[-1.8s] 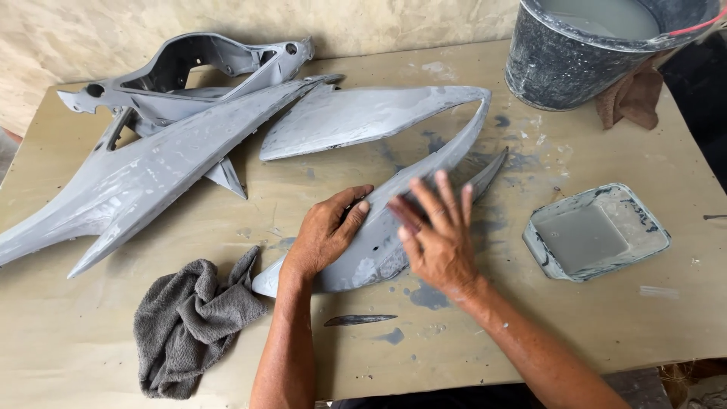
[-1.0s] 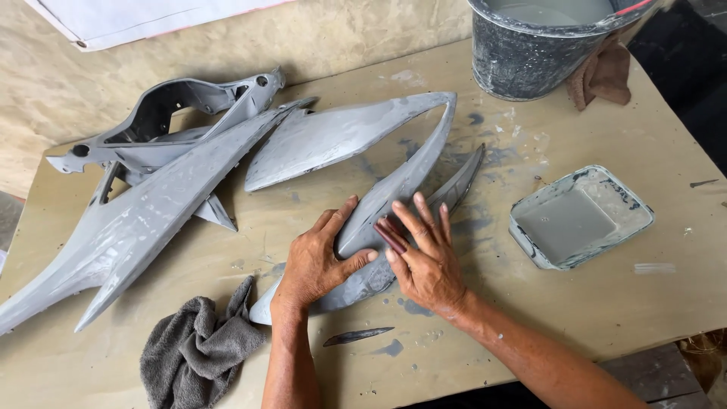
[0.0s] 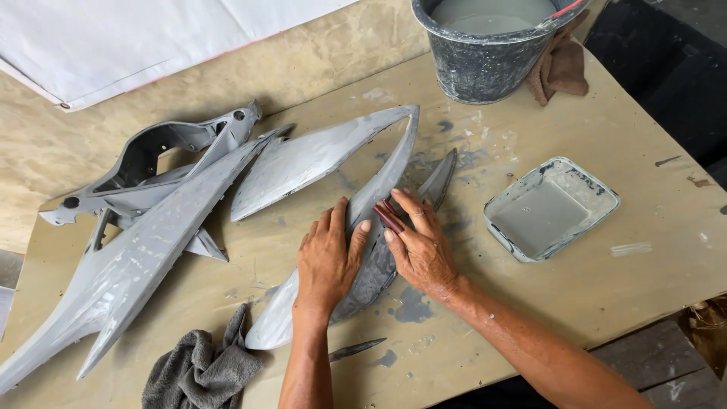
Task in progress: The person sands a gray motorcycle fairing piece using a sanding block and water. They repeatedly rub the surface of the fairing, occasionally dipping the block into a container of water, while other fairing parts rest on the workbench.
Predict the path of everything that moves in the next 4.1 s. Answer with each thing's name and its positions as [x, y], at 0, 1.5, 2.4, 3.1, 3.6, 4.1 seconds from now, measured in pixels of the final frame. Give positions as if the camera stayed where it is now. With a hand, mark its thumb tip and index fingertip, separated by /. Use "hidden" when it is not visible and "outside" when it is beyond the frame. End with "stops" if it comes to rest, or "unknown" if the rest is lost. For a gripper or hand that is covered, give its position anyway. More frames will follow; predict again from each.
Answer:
folded maroon sandpaper: [390, 217] [382, 230] [397, 199] [390, 232] [406, 206] [395, 231]
left hand: [367, 222]/[344, 202] [354, 239]/[340, 216] stops
right hand: [388, 231]/[377, 207] [382, 242]/[369, 220] [399, 210]/[390, 195] [392, 244]/[382, 221] [402, 222]/[398, 200] [395, 241]/[388, 219]

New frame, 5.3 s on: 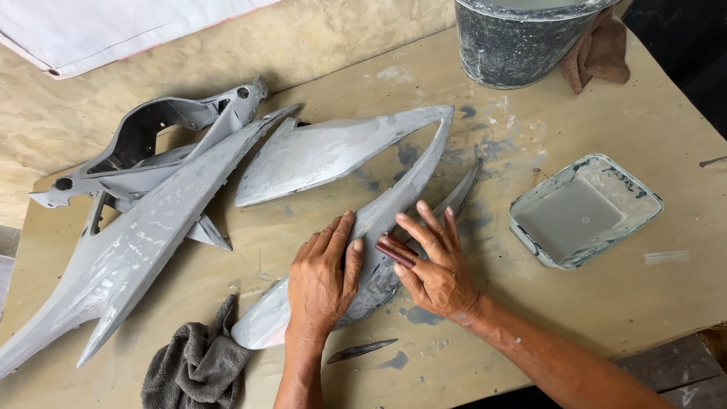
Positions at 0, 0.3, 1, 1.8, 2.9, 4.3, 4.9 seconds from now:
folded maroon sandpaper: [396, 251] [399, 249] [399, 252] [398, 249] [398, 246] [392, 243] [408, 214]
right hand: [397, 264]/[381, 244] [399, 261]/[383, 244] [397, 262]/[383, 242] [402, 258]/[386, 243] [401, 255]/[384, 239] [392, 255]/[377, 236] [408, 223]/[395, 204]

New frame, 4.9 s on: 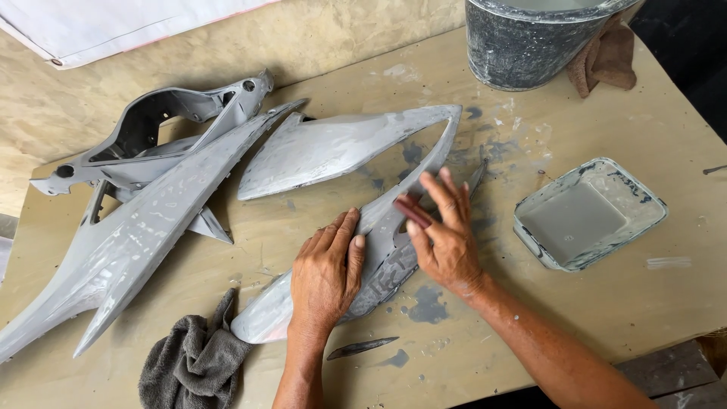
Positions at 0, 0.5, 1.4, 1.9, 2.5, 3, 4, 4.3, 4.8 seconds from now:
folded maroon sandpaper: [413, 211] [413, 217] [415, 221] [431, 197] [411, 220] [415, 208] [423, 189] [420, 197] [427, 193]
gray V-shaped fairing panel: [376, 216] [376, 216] [377, 217] [378, 217] [378, 216] [377, 217] [388, 201] stops
left hand: [359, 237]/[356, 211] [360, 237]/[357, 211] [360, 237]/[358, 212] [361, 238]/[359, 213] [360, 238]/[357, 212] [361, 238]/[358, 212] [378, 214]/[368, 194] [386, 218]/[372, 197] [385, 218]/[370, 200]
right hand: [413, 220]/[401, 201] [413, 229]/[400, 207] [415, 231]/[403, 206] [429, 209]/[420, 181] [411, 231]/[399, 209] [416, 216]/[404, 198] [420, 202]/[411, 173] [420, 207]/[408, 185] [426, 207]/[415, 184]

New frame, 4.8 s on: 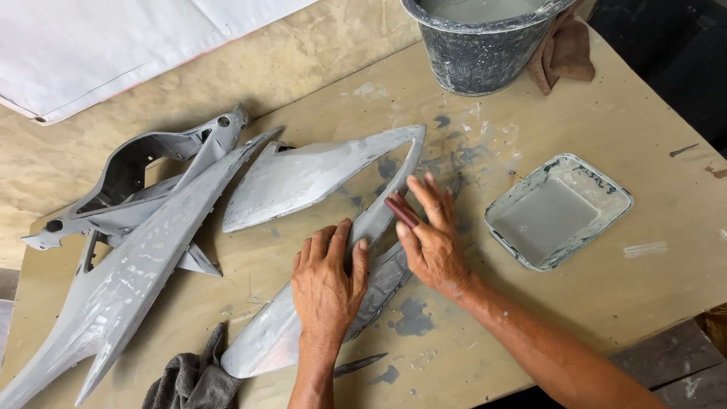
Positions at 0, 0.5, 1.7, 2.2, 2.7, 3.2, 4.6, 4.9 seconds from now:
folded maroon sandpaper: [402, 210] [394, 229] [388, 243] [393, 229] [401, 207] [394, 216] [411, 197] [407, 208]
left hand: [361, 240]/[347, 223] [361, 240]/[347, 223] [348, 242]/[346, 223] stops
right hand: [402, 224]/[389, 202] [392, 244]/[379, 220] [386, 256]/[371, 231] [394, 238]/[380, 216] [400, 221]/[390, 194] [395, 227]/[382, 202] [412, 210]/[403, 191] [407, 221]/[397, 201]

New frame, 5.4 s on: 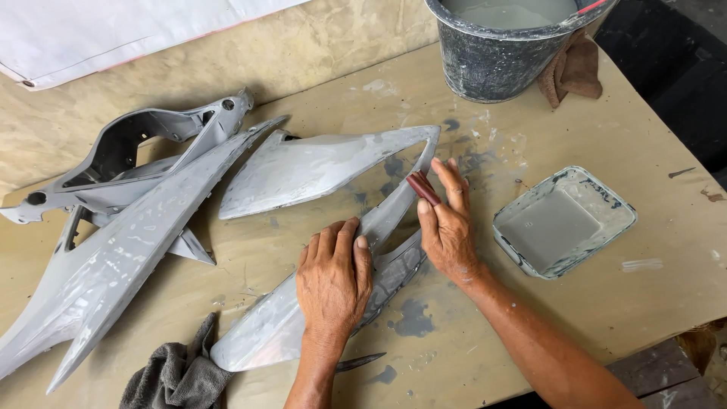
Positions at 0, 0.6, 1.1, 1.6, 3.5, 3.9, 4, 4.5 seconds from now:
folded maroon sandpaper: [424, 189] [420, 199] [420, 191] [416, 205] [422, 192] [423, 193] [414, 210] [425, 193]
right hand: [422, 201]/[416, 178] [419, 210]/[411, 185] [419, 203]/[411, 181] [415, 218]/[403, 198] [415, 212]/[407, 185] [420, 208]/[411, 182] [412, 221]/[402, 195] [424, 205]/[421, 176]

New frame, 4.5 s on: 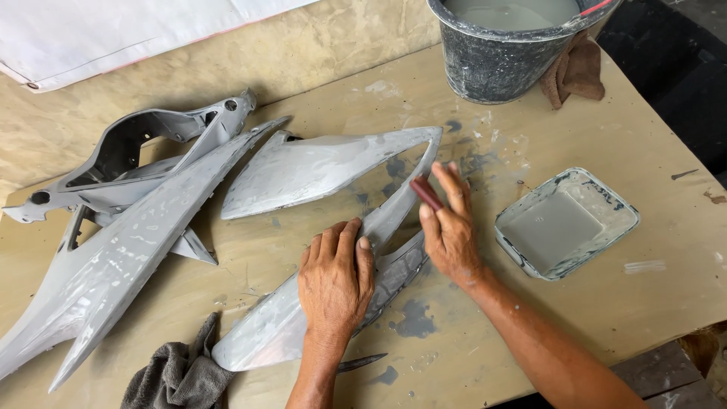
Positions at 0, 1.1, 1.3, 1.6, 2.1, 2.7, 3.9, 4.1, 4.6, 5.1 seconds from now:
folded maroon sandpaper: [426, 193] [411, 219] [421, 197] [428, 187] [414, 208] [425, 192] [417, 196] [398, 227] [414, 207] [424, 189]
right hand: [425, 204]/[422, 176] [411, 227]/[400, 201] [418, 214]/[410, 187] [425, 204]/[417, 180] [412, 221]/[403, 195] [421, 206]/[414, 184] [412, 212]/[405, 190] [399, 235]/[387, 214] [415, 216]/[406, 193] [419, 206]/[416, 180]

